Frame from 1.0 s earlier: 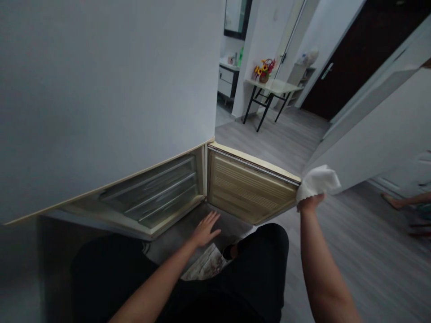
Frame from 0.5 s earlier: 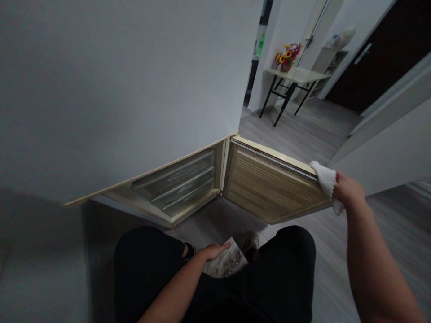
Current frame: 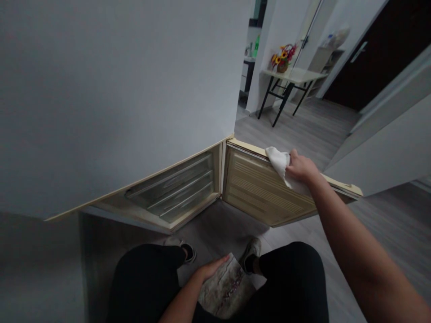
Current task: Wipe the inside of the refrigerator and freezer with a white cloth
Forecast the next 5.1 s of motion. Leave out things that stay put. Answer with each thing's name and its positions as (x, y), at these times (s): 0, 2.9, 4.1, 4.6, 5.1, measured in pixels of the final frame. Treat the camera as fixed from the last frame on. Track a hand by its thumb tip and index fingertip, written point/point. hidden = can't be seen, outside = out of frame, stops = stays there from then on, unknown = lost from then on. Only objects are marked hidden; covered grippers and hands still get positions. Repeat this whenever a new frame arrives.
white cloth: (281, 166) (223, 279) hidden (216, 270) (216, 267)
small white freezer door with cream trim: (276, 188) (183, 205) (181, 209) stops
marble-patterned stool: (226, 289) outside outside outside hidden
left hand: (228, 254)/(234, 268) (106, 231)/(126, 217) (150, 281)/(152, 279) (149, 275)/(146, 271) (148, 274)/(147, 271)
right hand: (285, 165)/(290, 159) (227, 265)/(219, 266) unknown

